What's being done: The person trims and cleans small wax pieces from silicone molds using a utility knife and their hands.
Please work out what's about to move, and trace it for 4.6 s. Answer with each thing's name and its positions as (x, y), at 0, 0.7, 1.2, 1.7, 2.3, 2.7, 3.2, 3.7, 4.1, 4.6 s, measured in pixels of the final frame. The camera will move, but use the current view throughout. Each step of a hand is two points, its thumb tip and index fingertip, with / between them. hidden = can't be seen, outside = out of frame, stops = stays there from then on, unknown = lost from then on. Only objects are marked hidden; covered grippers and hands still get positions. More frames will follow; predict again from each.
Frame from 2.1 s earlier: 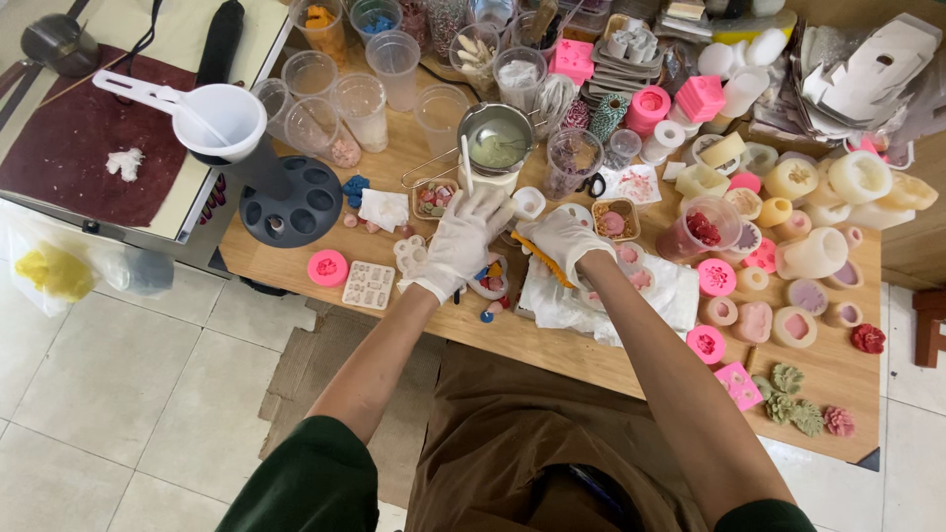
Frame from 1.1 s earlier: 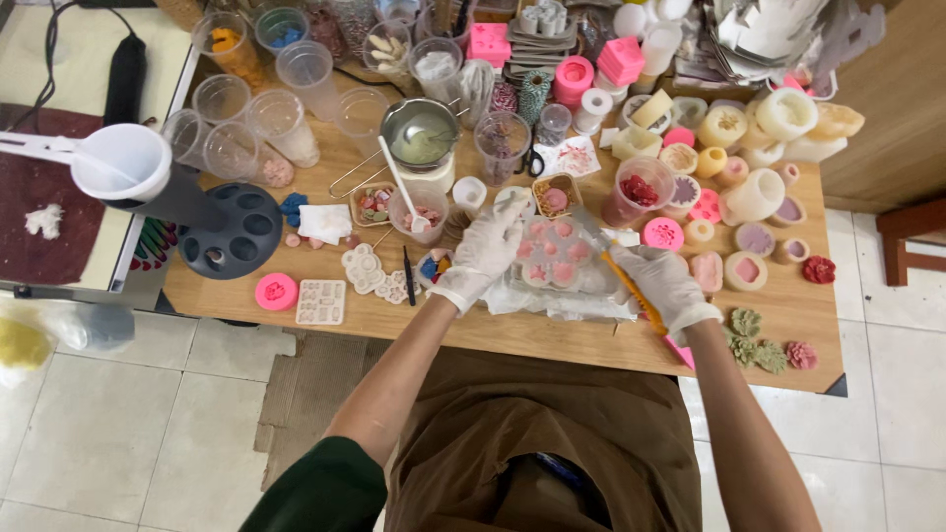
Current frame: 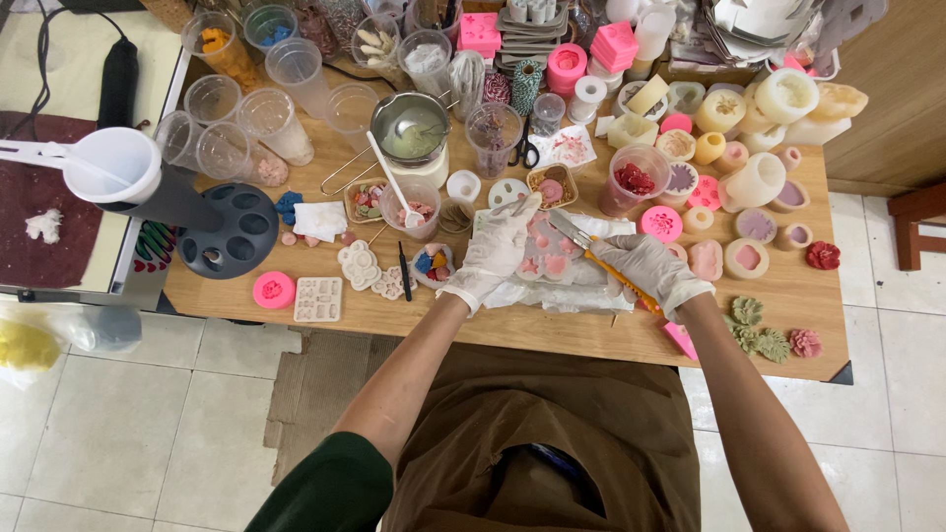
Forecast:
yellow utility knife: (606, 263) (610, 264) (644, 270) (638, 298) (636, 309) (617, 303) stops
left hand: (518, 228)/(537, 195) (532, 210)/(534, 201) (409, 200)/(409, 182) (505, 230)/(504, 226) (403, 229)/(407, 219) (463, 277)/(458, 259) (455, 256)/(453, 247) (456, 262)/(457, 259) (444, 284)/(439, 265) (457, 260)/(455, 250)
right hand: (595, 246)/(591, 261) (601, 246)/(597, 256) (644, 251)/(636, 273) (636, 277)/(622, 295) (633, 286)/(618, 302) (618, 283)/(602, 297) (617, 279)/(605, 294) (617, 279)/(602, 295) (619, 279)/(603, 293) (611, 280)/(597, 296)

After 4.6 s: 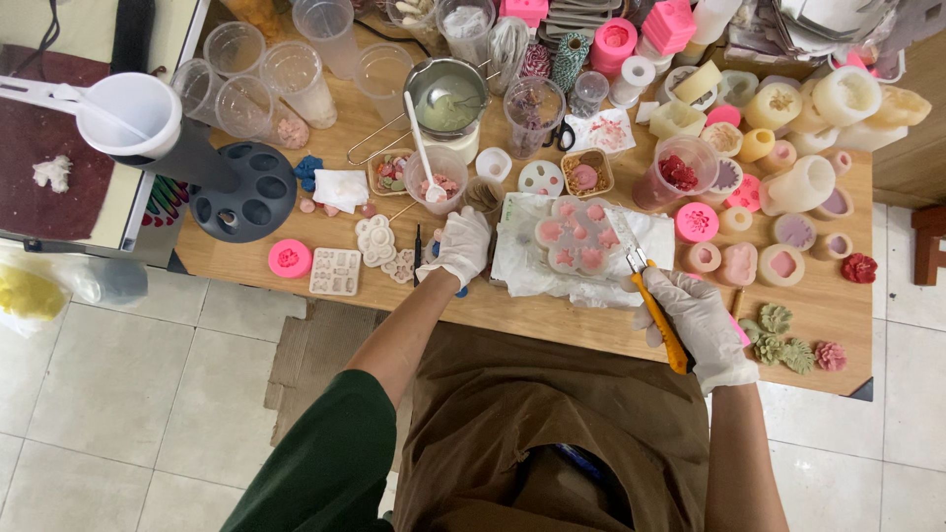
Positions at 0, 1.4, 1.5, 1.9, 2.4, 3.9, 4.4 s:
left hand: (476, 235)/(474, 224) (460, 231)/(457, 231) (449, 217)/(444, 215) (432, 192)/(426, 170) (479, 246)/(485, 240) (477, 241)/(479, 235) (481, 241)/(478, 235)

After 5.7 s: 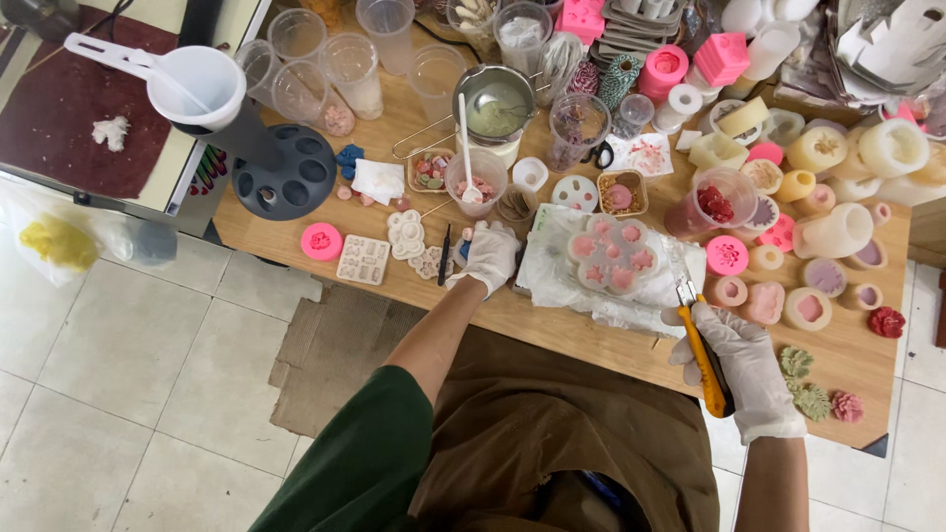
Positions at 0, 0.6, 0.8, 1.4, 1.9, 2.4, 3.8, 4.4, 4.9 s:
yellow utility knife: (695, 331) (698, 329) (696, 328) (666, 322) (655, 312) (657, 313) (654, 317) (620, 265) (673, 271)
left hand: (506, 252)/(510, 251) (510, 250)/(511, 252) (521, 235)/(517, 232) (500, 179)/(491, 172) (592, 252)/(609, 226) (587, 255)/(608, 224) (593, 256)/(608, 245) (523, 206)/(550, 186) (468, 179)/(465, 169)
right hand: (702, 309)/(674, 319) (706, 306)/(676, 315) (705, 306)/(674, 313) (671, 302)/(654, 312) (656, 294)/(642, 311) (655, 292)/(642, 311) (649, 292)/(638, 312) (612, 239)/(599, 260) (673, 240)/(653, 258)

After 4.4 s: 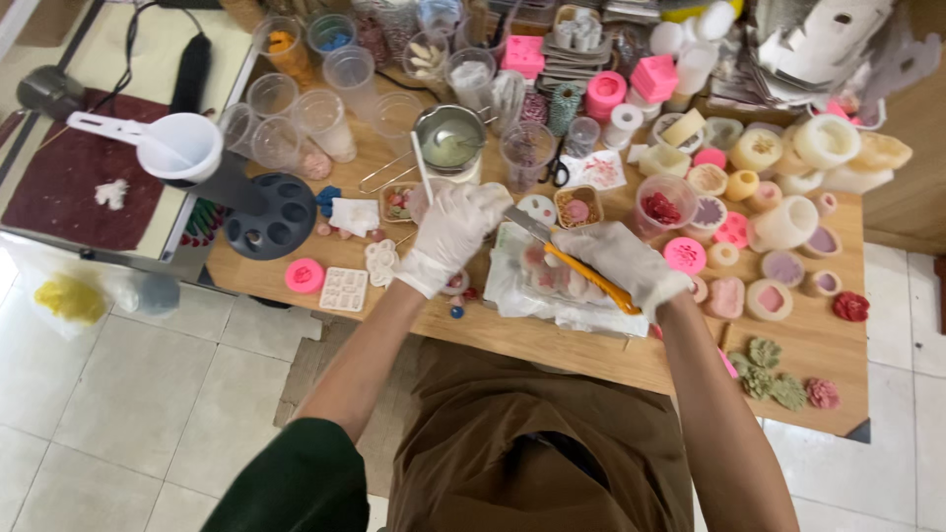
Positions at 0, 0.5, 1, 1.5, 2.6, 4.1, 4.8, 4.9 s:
yellow utility knife: (571, 262) (622, 266) (647, 315) (655, 323) (659, 325) (682, 331) (675, 329) (675, 329)
translucent flower-shaped silicone mold: (562, 269) (562, 269) (574, 264) (577, 267) (570, 262) (588, 266) (572, 264) (574, 264)
left hand: (488, 221)/(509, 201) (449, 207)/(447, 198) (560, 261)/(559, 249) (558, 254)/(550, 247) (545, 236)/(535, 238) (600, 274)/(598, 272) (588, 276)/(587, 266) (589, 276)/(587, 266)
right hand: (559, 238)/(554, 260) (617, 237)/(606, 257) (648, 288)/(628, 311) (657, 298)/(633, 317) (663, 301)/(639, 320) (690, 307)/(661, 323) (682, 308)/(654, 323) (680, 306)/(653, 322)

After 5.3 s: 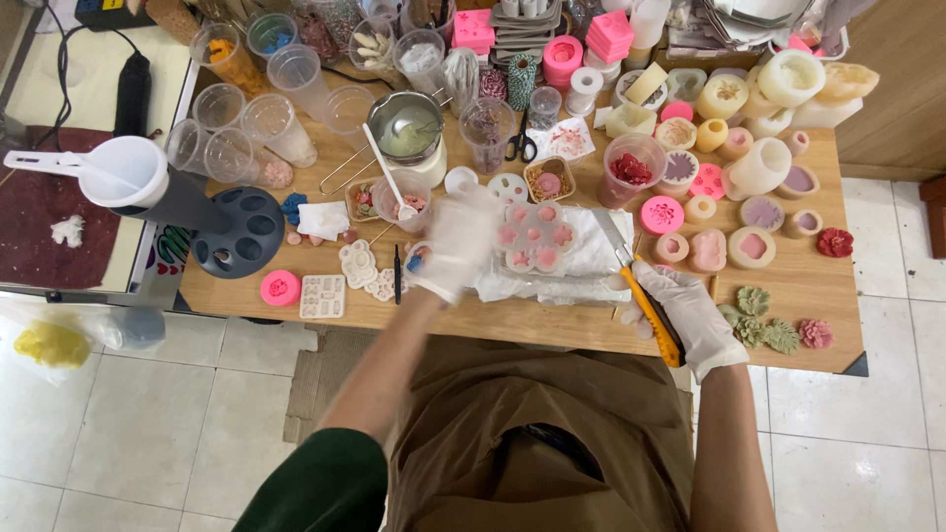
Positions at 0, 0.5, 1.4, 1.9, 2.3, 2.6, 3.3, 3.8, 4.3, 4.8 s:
yellow utility knife: (639, 290) (617, 284) (590, 299) (586, 297) (592, 304) (583, 297) (582, 300) (582, 299) (470, 236) (630, 259)
translucent flower-shaped silicone mold: (535, 236) (535, 236) (531, 240) (530, 241) (528, 241) (528, 241) (526, 241) (520, 242) (493, 252) (493, 252)
left hand: (485, 217)/(484, 216) (392, 189)/(388, 186) (523, 270)/(522, 240) (523, 270)/(525, 240) (522, 270)/(526, 239) (522, 265)/(528, 240) (524, 264)/(528, 242) (521, 255)/(523, 239) (407, 181)/(408, 181) (437, 205)/(436, 192)
right hand: (641, 265)/(620, 284) (618, 260)/(598, 283) (586, 289)/(585, 294) (581, 282)/(580, 291) (588, 289)/(584, 301) (576, 281)/(575, 295) (577, 282)/(575, 295) (571, 277)/(563, 297) (463, 217)/(465, 234) (631, 239)/(622, 256)

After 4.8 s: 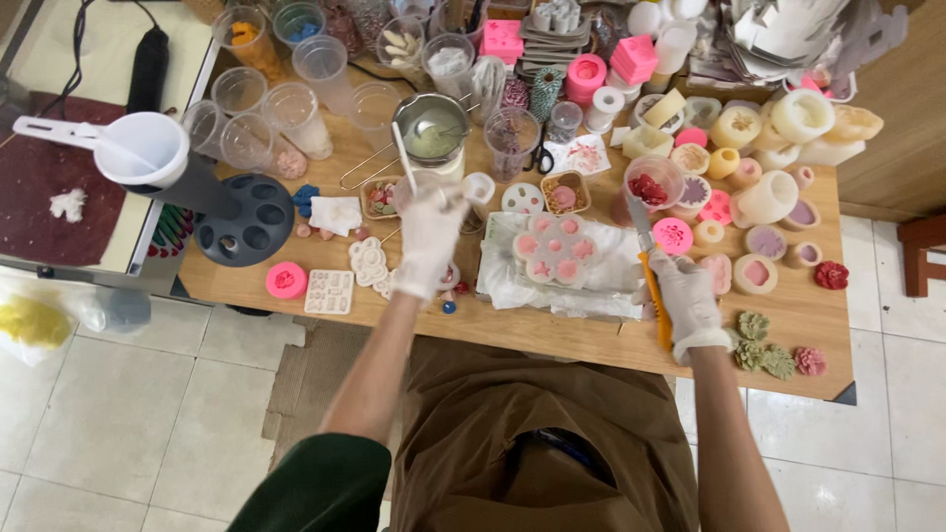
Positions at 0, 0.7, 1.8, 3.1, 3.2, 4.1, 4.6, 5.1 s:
yellow utility knife: (650, 273) (665, 261) (676, 318) stops
translucent flower-shaped silicone mold: (554, 248) (567, 251) (544, 258) (539, 259) (540, 260) (540, 259) (513, 246) (510, 239)
small pink wax flower: hidden hidden hidden (534, 252) (534, 253) (594, 247) (577, 257) (569, 254)
left hand: (466, 205)/(466, 192) (544, 223)/(528, 214) (524, 224)/(531, 225) (519, 228)/(525, 228) (515, 226)/(520, 226) (509, 230)/(508, 227) (473, 222)/(476, 217) (465, 216)/(474, 206)
right hand: (652, 254)/(640, 270) (612, 268)/(640, 231) (522, 270)/(552, 226) (523, 260)/(536, 247) (521, 261)/(535, 250) (576, 253)/(594, 239) (574, 261)/(578, 254) (577, 254)/(585, 228)

